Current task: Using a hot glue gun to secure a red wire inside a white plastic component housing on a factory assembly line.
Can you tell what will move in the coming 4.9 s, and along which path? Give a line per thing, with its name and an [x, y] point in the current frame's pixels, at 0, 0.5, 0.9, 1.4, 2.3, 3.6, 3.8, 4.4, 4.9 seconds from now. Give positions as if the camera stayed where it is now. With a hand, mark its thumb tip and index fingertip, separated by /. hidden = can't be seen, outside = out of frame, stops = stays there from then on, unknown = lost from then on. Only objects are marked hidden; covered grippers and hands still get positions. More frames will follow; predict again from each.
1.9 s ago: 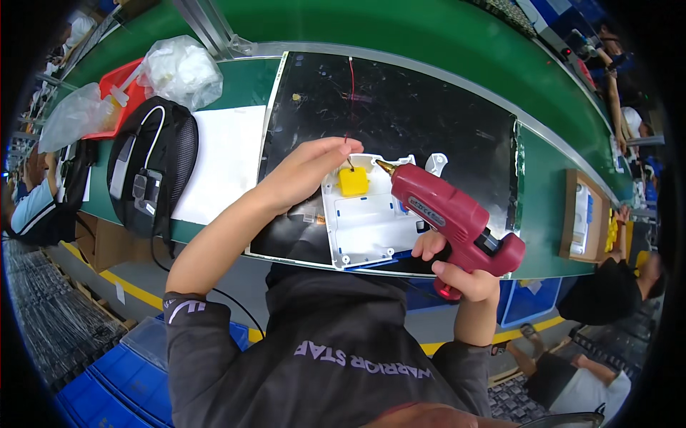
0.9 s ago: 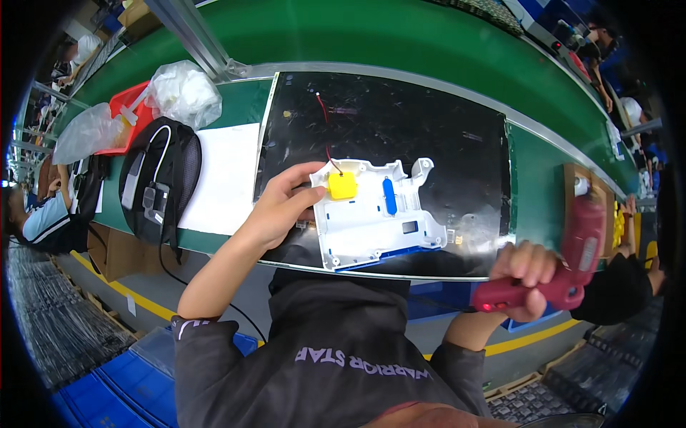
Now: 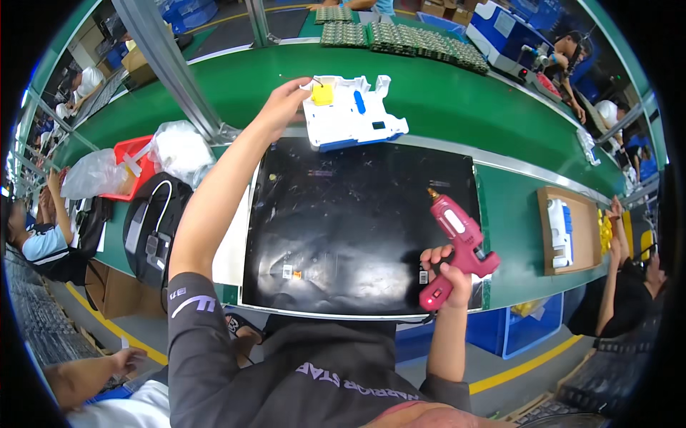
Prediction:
pink hot glue gun: [461, 238] [452, 240] [448, 241] [424, 206] [415, 187] stops
white and blue plastic housing with yellow part and red wire: [349, 112] [344, 85] [173, 122] stops
left hand: [310, 91]/[310, 79] [305, 69]/[306, 70] [291, 99]/[284, 91] [339, 259]/[343, 254] [340, 257]/[344, 254] [325, 239]/[329, 219] stops
right hand: [444, 268]/[444, 252] [435, 269]/[436, 253] [433, 271]/[433, 256] [410, 236]/[407, 220] [406, 220]/[400, 201] [399, 221]/[393, 202] stops

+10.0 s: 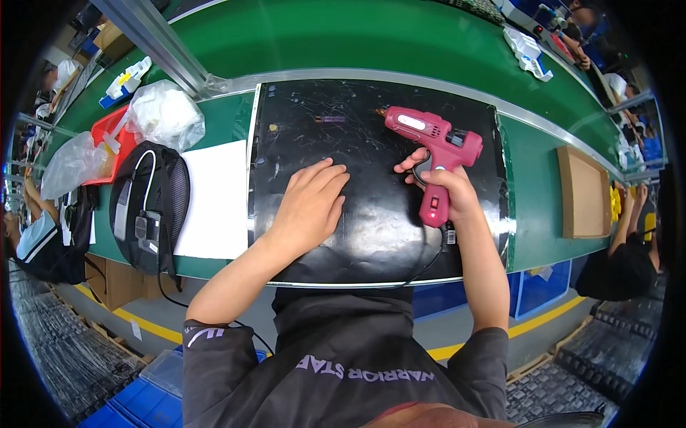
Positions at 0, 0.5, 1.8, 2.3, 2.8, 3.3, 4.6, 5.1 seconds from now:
left hand: [338, 199]/[346, 177] [337, 199]/[343, 177] [333, 197]/[339, 182] [328, 186]/[335, 179] [322, 189]/[329, 183] [329, 188]/[335, 176] [334, 198]/[339, 177] [335, 200]/[342, 177]

